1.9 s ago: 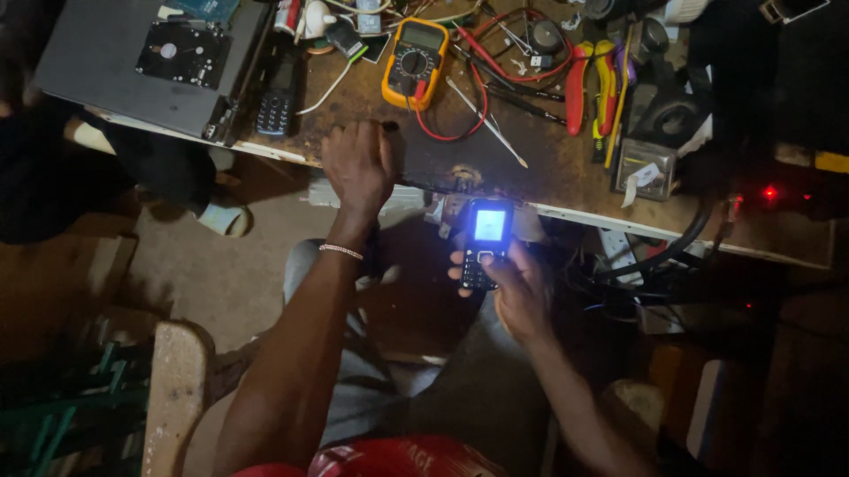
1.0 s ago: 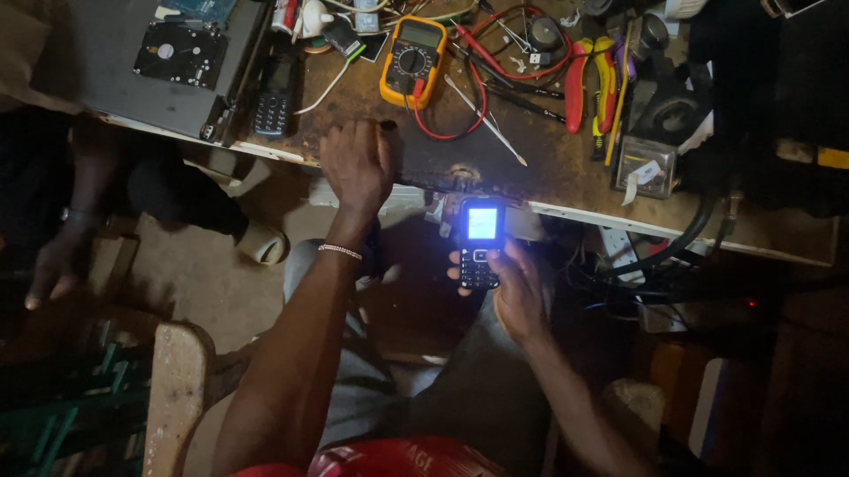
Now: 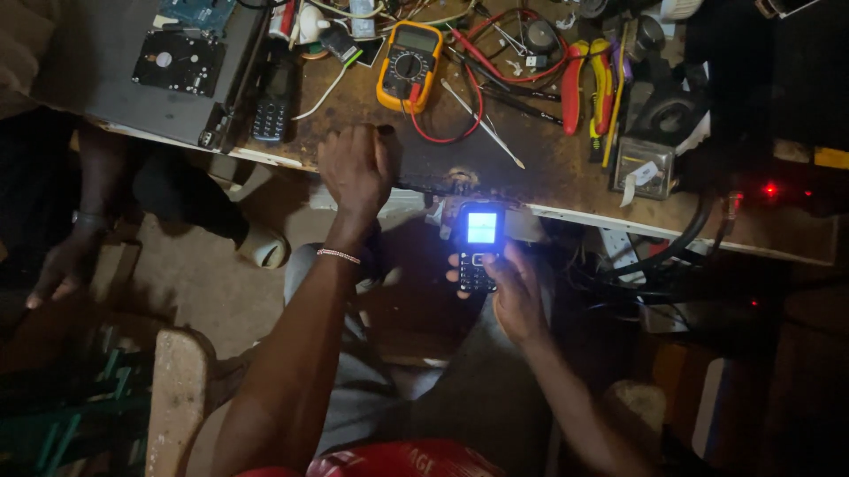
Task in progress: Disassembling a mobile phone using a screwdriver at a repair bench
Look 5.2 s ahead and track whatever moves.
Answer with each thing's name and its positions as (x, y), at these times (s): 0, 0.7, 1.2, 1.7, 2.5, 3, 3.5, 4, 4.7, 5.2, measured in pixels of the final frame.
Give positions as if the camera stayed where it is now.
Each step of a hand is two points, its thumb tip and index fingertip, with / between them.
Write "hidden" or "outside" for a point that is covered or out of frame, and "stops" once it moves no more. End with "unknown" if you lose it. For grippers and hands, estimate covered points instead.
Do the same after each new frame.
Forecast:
black and lime-green keypad phone: (480, 246) (482, 246) (484, 245) (485, 245) (483, 245) (483, 245) (487, 240) (443, 248) (435, 250) (423, 265)
left hand: (379, 136)/(373, 137) (377, 132)/(374, 142) (379, 134)/(372, 139) (374, 131)/(371, 145) (376, 133)/(372, 142) (376, 133)/(370, 143) (377, 137)/(370, 146) (462, 255)/(446, 233) (466, 256)/(445, 225) (451, 275)/(428, 247)
right hand: (487, 254)/(477, 240) (487, 254)/(478, 236) (485, 253)/(480, 235) (483, 255)/(480, 238) (476, 262)/(474, 244) (475, 263)/(474, 242) (483, 257)/(481, 234) (460, 286)/(460, 248) (465, 295)/(460, 267) (460, 303)/(452, 280)

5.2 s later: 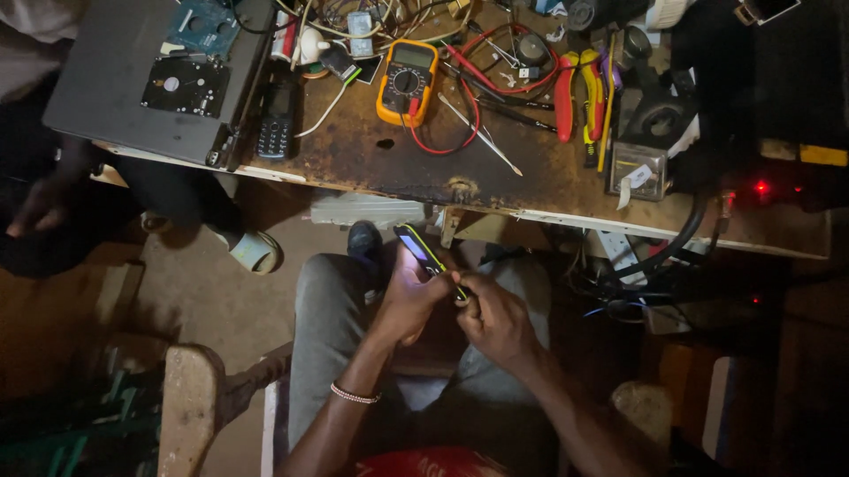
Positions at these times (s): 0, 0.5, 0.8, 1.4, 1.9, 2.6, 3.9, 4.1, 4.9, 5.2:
black and lime-green keypad phone: (430, 264) (441, 270) (440, 286) (374, 291) (370, 270) (413, 275) (408, 267) (414, 262) (408, 259) (405, 258)
black phone back cover: hidden (447, 266) (464, 266) (359, 155) (415, 129) (424, 143) stops
black phone battery with green stripe: hidden hidden hidden (391, 309) (387, 292) (419, 297) (416, 123) stops
left hand: (457, 273)/(434, 247) (476, 283)/(451, 244) (452, 310)/(450, 258) (381, 283)/(405, 255) (325, 239)/(405, 225) (396, 234)/(432, 260) (364, 232)/(444, 229) (370, 227)/(449, 223) (363, 226)/(436, 218) (359, 227)/(432, 218)
right hand: (466, 298)/(458, 276) (480, 286)/(471, 273) (481, 275)/(485, 251) (377, 142)/(372, 137) (427, 133)/(430, 110) (423, 271)/(424, 267) (478, 201)/(476, 195) stops

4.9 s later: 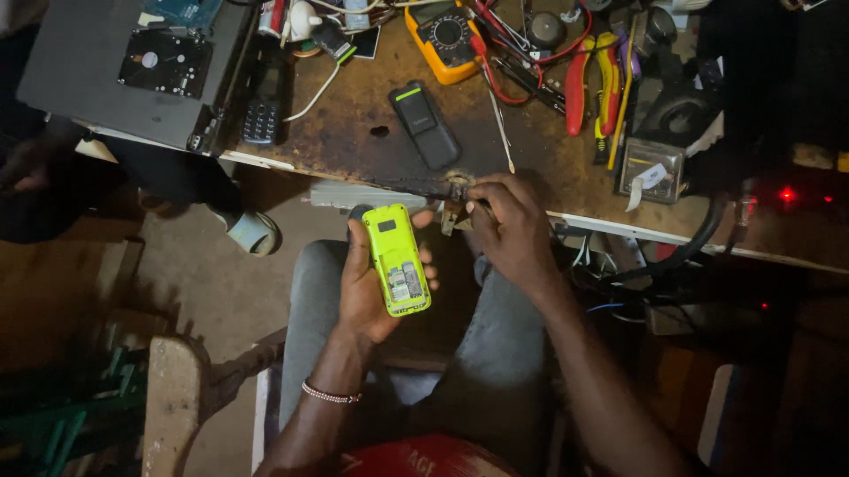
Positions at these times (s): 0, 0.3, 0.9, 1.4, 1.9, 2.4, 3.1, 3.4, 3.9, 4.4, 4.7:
black and lime-green keypad phone: (397, 260) (394, 259) (302, 263) (310, 281) (296, 297) (314, 301) (402, 290) (404, 277) (439, 238) stops
black phone battery with green stripe: (415, 110) (415, 110) (415, 110) (401, 107) (407, 109) (420, 120) (497, 221) (495, 236) (483, 229) (452, 256) (448, 257)
left hand: (349, 225)/(429, 216) (345, 225)/(425, 216) (244, 236)/(329, 214) (260, 253)/(336, 241) (248, 268)/(325, 254) (266, 271)/(344, 261) (363, 251)/(436, 252) (377, 249)/(427, 245) (412, 211)/(458, 219) (416, 219)/(445, 216) (424, 216)/(450, 212)
right hand: (471, 199)/(471, 193) (470, 197)/(470, 190) (461, 178)/(455, 169) (401, 111)/(398, 97) (415, 135)/(405, 120) (419, 143)/(411, 87) (511, 224)/(508, 202) (513, 217)/(499, 202) (497, 226)/(493, 200) (459, 254)/(459, 223) (456, 253)/(456, 225)

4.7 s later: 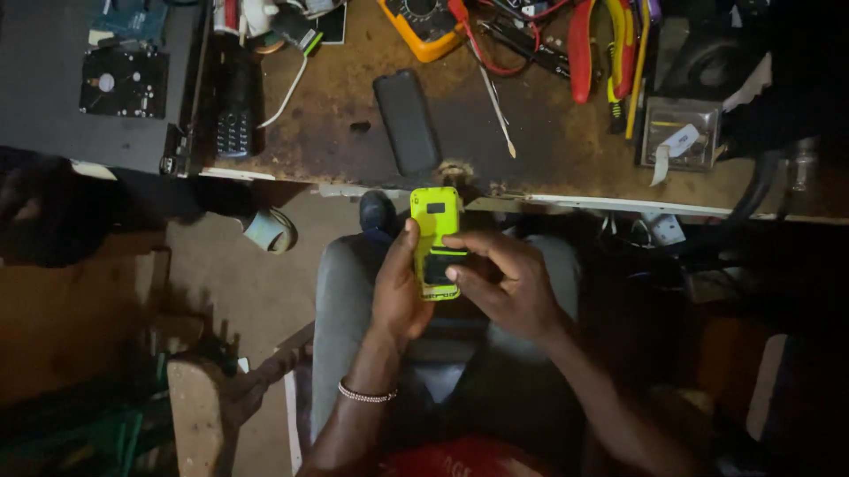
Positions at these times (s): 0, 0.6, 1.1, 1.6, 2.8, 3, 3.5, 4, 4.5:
black and lime-green keypad phone: (435, 241) (433, 249) (432, 256) (442, 267) (437, 264) (434, 263) (432, 261) (436, 258) (430, 262)
black phone battery with green stripe: (444, 266) (448, 271) (494, 240) (497, 240) (495, 238) (493, 240) (498, 230) (504, 230) (497, 237)
left hand: (415, 221)/(446, 211) (421, 245)/(439, 220) (400, 238)/(452, 235) (408, 247)/(467, 251) (402, 241)/(466, 242) (388, 239)/(469, 230) (369, 237)/(469, 217) (370, 236)/(473, 217) (367, 241)/(465, 221)
right hand: (452, 265)/(449, 233) (453, 267)/(453, 242) (510, 227)/(507, 209) (510, 227)/(505, 207) (503, 228)/(499, 198) (489, 232)/(486, 199) (500, 231)/(498, 199) (505, 235)/(501, 202) (502, 241)/(494, 209)

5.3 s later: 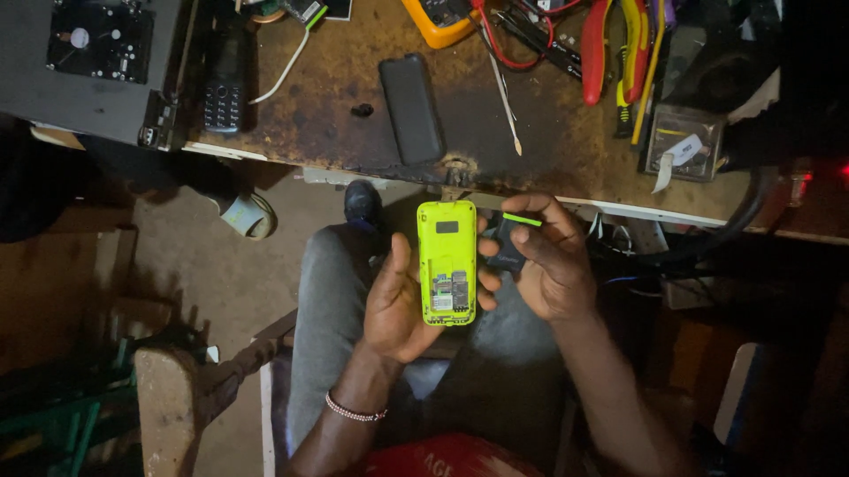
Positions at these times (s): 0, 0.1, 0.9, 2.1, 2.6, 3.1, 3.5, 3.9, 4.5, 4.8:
black and lime-green keypad phone: (447, 262) (446, 262) (427, 264) (455, 257) (451, 262) (449, 263) (449, 263) (447, 262) stops
black phone battery with green stripe: (515, 241) (514, 240) (475, 252) (505, 235) (498, 239) (495, 243) stops
left hand: (397, 236)/(483, 224) (399, 236)/(482, 224) (387, 244)/(448, 242) (470, 295)/(461, 218) (465, 298)/(458, 220) (459, 279)/(463, 227) (452, 274)/(467, 231) (447, 283)/(459, 226) (465, 293)/(453, 221) (451, 275)/(453, 225)
right hand: (503, 241)/(495, 205) (504, 239)/(494, 201) (483, 240)/(469, 217) (506, 221)/(490, 206) (501, 230)/(485, 210) (501, 231)/(483, 214) (499, 225)/(483, 207) (502, 228)/(486, 212) (499, 233)/(480, 214) (497, 234)/(479, 216)

